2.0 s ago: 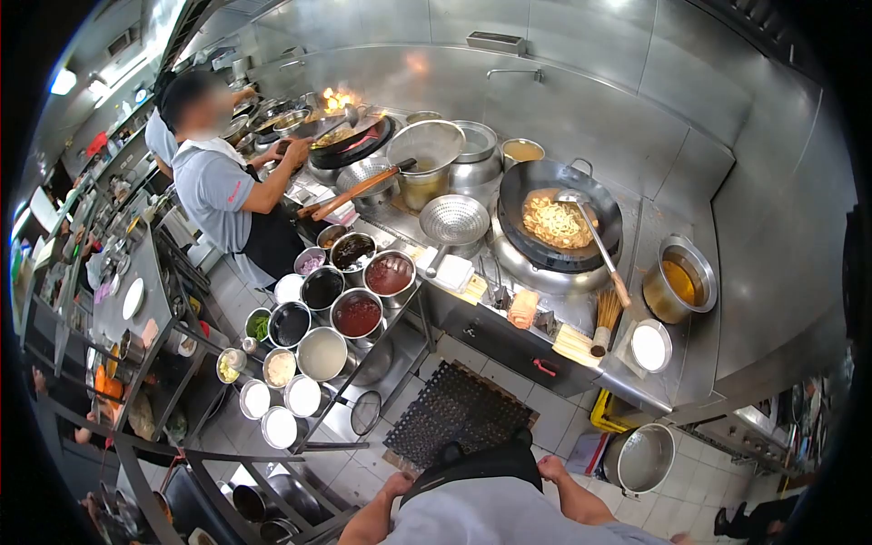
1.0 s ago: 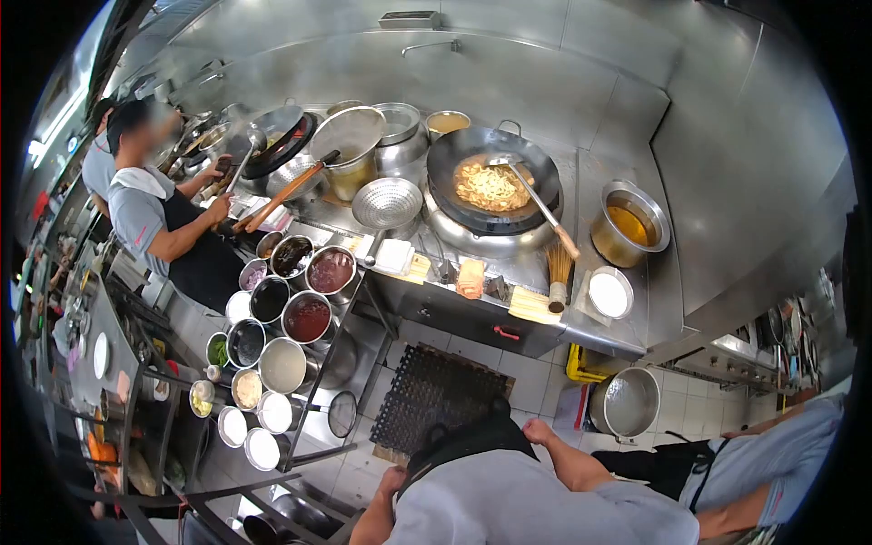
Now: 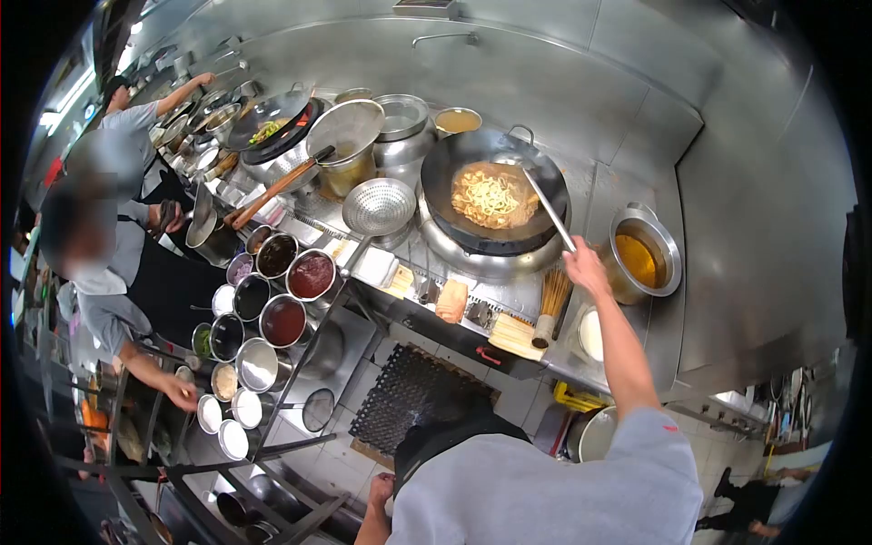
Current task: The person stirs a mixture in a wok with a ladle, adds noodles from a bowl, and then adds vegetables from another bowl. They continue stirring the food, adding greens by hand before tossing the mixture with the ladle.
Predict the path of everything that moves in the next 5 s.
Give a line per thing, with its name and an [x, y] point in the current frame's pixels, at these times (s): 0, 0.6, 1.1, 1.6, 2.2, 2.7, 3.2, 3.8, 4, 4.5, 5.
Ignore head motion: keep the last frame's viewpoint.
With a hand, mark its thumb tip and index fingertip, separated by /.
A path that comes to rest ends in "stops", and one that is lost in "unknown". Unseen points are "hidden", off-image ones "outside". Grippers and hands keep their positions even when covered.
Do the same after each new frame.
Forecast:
long steel ladle with wooden handle: [548, 208] [566, 231] [551, 249] [513, 225] [528, 207] [536, 187] [515, 191] [598, 219] [580, 227] [554, 227] [524, 215]
left hand: [392, 474]/[393, 475] [405, 430]/[404, 434] [400, 461]/[401, 463] [403, 454]/[402, 455] [397, 455]/[401, 455] [403, 460]/[400, 461] [409, 450]/[410, 451] [404, 450]/[406, 451] [393, 433]/[391, 436] [389, 434]/[388, 437] [397, 420]/[397, 420]
right hand: [568, 252]/[575, 238] [608, 289]/[613, 274] [597, 305]/[600, 292] [564, 273]/[562, 248] [574, 246]/[573, 226] [557, 222]/[557, 223] [562, 219]/[561, 205] [648, 250]/[644, 227] [628, 263]/[626, 241] [567, 284]/[576, 266] [537, 264]/[547, 237]

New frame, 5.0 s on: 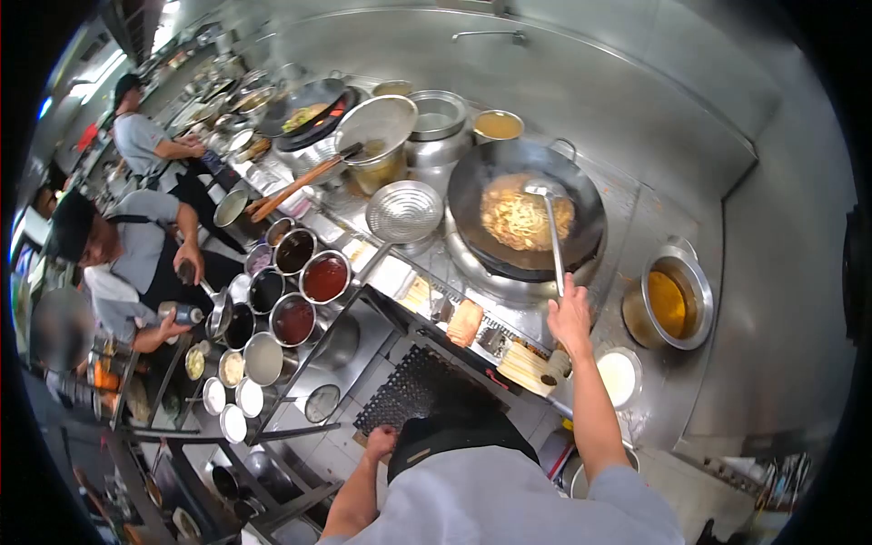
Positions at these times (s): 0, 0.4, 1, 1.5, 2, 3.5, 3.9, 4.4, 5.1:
long steel ladle with wooden handle: [555, 240] [554, 258] stops
left hand: [394, 429]/[394, 429] [429, 452]/[429, 451] [424, 486]/[424, 484] [365, 532]/[363, 529] outside [353, 490]/[352, 489] [371, 468]/[371, 470] [386, 457]/[384, 458] outside
right hand: [557, 302]/[573, 273] [475, 423]/[473, 419] [419, 459]/[430, 459] [370, 506]/[367, 501] [353, 517]/[350, 511] [497, 463]/[499, 464] [503, 460]/[507, 462] [528, 441]/[529, 444] [483, 446]/[485, 448]

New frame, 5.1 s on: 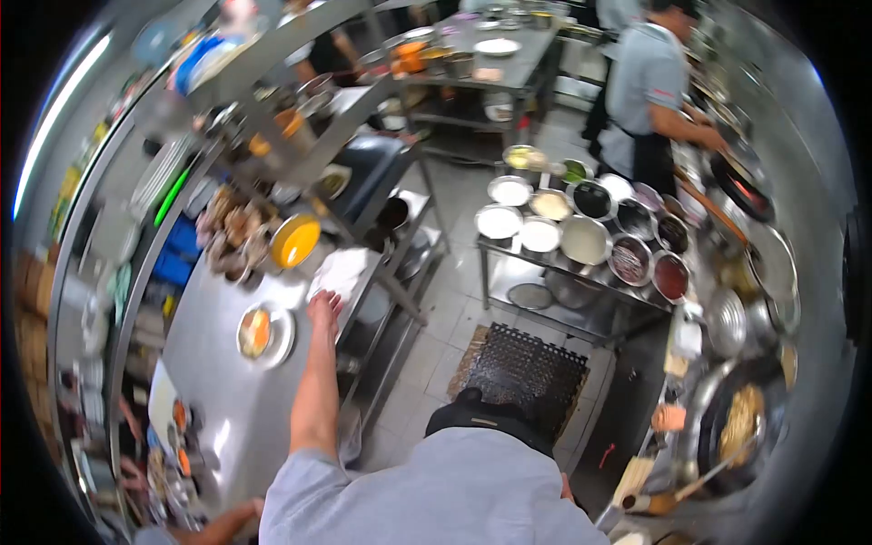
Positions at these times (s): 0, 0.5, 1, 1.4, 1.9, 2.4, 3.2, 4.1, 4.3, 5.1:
long steel ladle with wooden handle: [707, 476] [707, 476] [727, 460] [732, 470] [716, 492] [727, 495] [737, 478] [727, 476] stops
small steel bowl: [255, 332] [256, 332] [302, 266] [692, 293] [779, 417] [791, 432] [777, 379] [377, 329] [280, 337] [201, 349]
left hand: [328, 289]/[327, 287] [269, 331]/[268, 327] [309, 293]/[307, 292] [669, 307]/[667, 293] [769, 401]/[775, 399] [775, 412]/[781, 419] [757, 370]/[751, 371] [365, 350]/[361, 360] [276, 363]/[278, 369] [254, 366]/[256, 370]
right hand: [548, 467]/[544, 468] [544, 404]/[548, 402] [696, 486]/[713, 486] [698, 511]/[711, 513] [681, 536]/[691, 537] [688, 532]/[700, 535] [704, 516]/[718, 514] [527, 454]/[528, 448] [523, 442]/[521, 441] [509, 438]/[510, 437]

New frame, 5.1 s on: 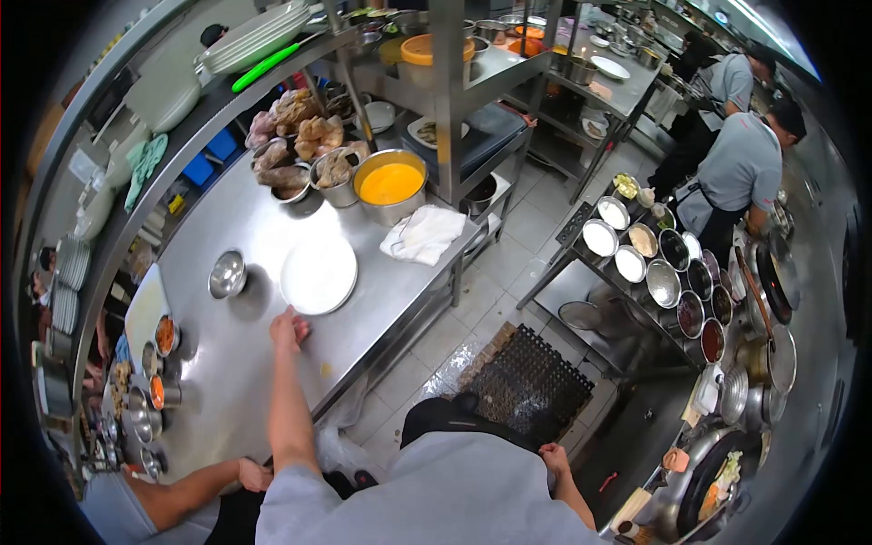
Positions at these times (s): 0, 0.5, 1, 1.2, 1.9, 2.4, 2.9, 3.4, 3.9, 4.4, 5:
left hand: [290, 307]/[291, 312] [333, 320]/[339, 324] [523, 379]/[522, 369] [540, 430]/[543, 421] [509, 369]/[506, 364] [566, 447]/[566, 440] [564, 359]/[559, 354] [480, 340]/[475, 339] [491, 323]/[489, 324] [483, 354]/[480, 355] [497, 393]/[488, 389]
right hand: [541, 446]/[542, 445] [540, 456]/[540, 456] [535, 480]/[536, 480] [525, 500]/[523, 499] [522, 518]/[518, 516] [508, 529]/[503, 529] [575, 483]/[573, 482] [662, 355]/[664, 355] [665, 274]/[666, 271] [668, 220]/[668, 218] [664, 217]/[662, 217]

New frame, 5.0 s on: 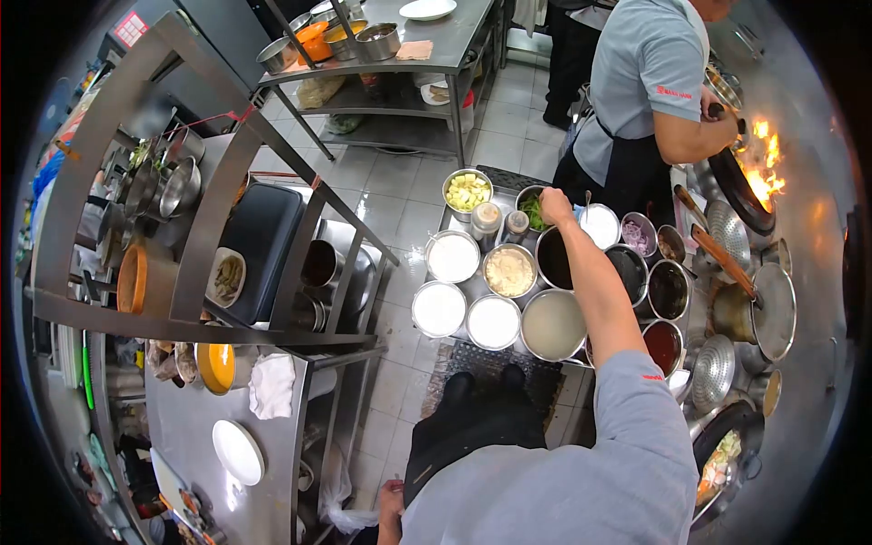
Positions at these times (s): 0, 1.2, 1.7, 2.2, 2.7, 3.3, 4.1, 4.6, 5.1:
handful of chopped greens: [535, 210] [575, 189] [759, 450] [764, 480] [775, 484] [721, 461] stops
left hand: [407, 483]/[401, 479] [366, 449]/[364, 443] [406, 405]/[406, 403] [471, 439]/[475, 432] [443, 448]/[446, 444] [442, 443]/[445, 442] [462, 405]/[462, 407] [459, 453]/[456, 445] [484, 484]/[483, 475]
right hand: [546, 202]/[544, 200] [583, 199]/[588, 198] [758, 479]/[762, 478] [767, 501]/[770, 498] unknown

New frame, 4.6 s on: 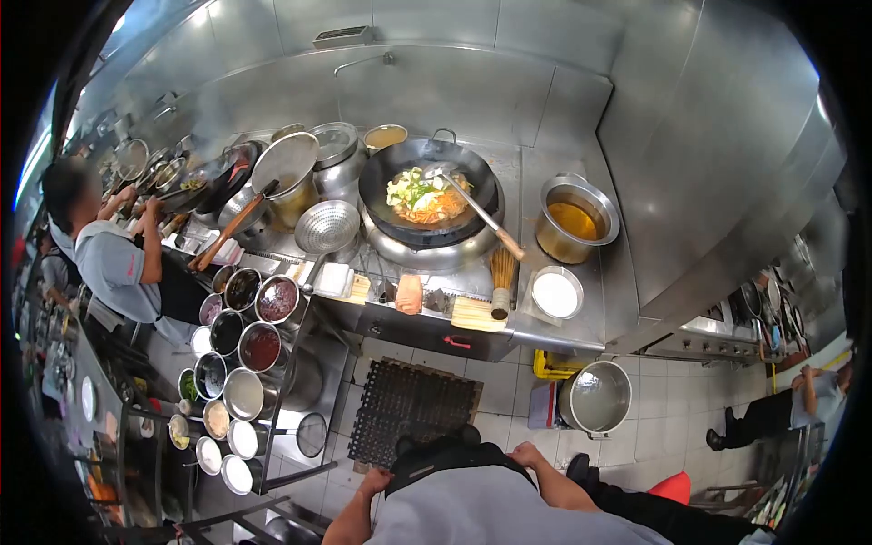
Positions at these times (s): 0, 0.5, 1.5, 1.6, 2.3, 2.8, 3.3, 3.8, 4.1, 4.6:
left hand: [393, 473]/[389, 474] [414, 452]/[409, 453] [409, 472]/[406, 472] stops
right hand: [508, 454]/[513, 457] [540, 453]/[542, 457] stops

